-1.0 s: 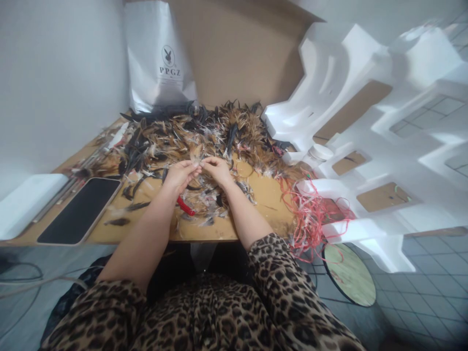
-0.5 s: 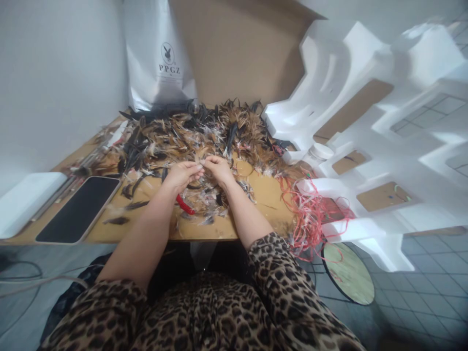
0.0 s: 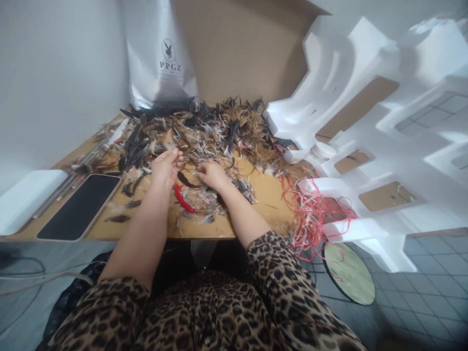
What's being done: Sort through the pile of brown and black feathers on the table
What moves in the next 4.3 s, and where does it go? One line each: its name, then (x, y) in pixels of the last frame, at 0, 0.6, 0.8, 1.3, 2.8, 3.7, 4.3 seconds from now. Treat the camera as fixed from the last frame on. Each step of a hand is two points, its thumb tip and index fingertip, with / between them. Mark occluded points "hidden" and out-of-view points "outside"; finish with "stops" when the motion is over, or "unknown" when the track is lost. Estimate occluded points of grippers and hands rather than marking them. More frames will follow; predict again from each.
small bunch of brown feathers: (169, 141) (182, 147) (187, 149) (197, 156) (195, 154) (188, 148) (188, 147)
left hand: (179, 151)/(178, 151) (188, 155)/(188, 156) (194, 159)/(194, 159) (201, 166)/(202, 165) (199, 162)/(199, 162) (194, 158)/(194, 160) (193, 158)/(193, 159)
right hand: (199, 174)/(199, 172) (209, 160)/(210, 161) (209, 160)/(211, 159) (206, 160)/(208, 159) (206, 158)/(210, 161) (202, 178)/(210, 181) (209, 180)/(208, 182)

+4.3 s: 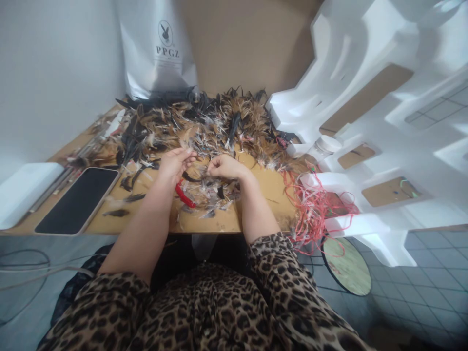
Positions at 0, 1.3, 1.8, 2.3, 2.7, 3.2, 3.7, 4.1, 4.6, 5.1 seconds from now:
small bunch of brown feathers: (188, 139) (187, 139) (197, 147) (194, 146) (198, 148) (178, 134) (174, 134) (185, 141) (196, 148) (199, 149)
small brown feather: (204, 174) (207, 172) (208, 152) (204, 149) (202, 150) hidden hidden hidden hidden hidden
light brown feather: hidden hidden hidden hidden hidden hidden (202, 167) (203, 156) (201, 151) (200, 149)
left hand: (193, 151)/(193, 152) (193, 150)/(192, 152) (202, 157)/(202, 157) (199, 157)/(199, 155) (203, 158)/(203, 158) (188, 146)/(188, 148) (183, 145)/(182, 147) (192, 151)/(192, 152) (201, 158)/(201, 157) (202, 159)/(202, 159)
right hand: (209, 175)/(208, 176) (212, 176)/(211, 178) (209, 152)/(210, 155) (206, 150)/(206, 150) (204, 153)/(207, 155) (209, 151)/(209, 153) (204, 168)/(204, 168) (206, 156)/(206, 158) (202, 153)/(204, 154) (201, 153)/(202, 155)

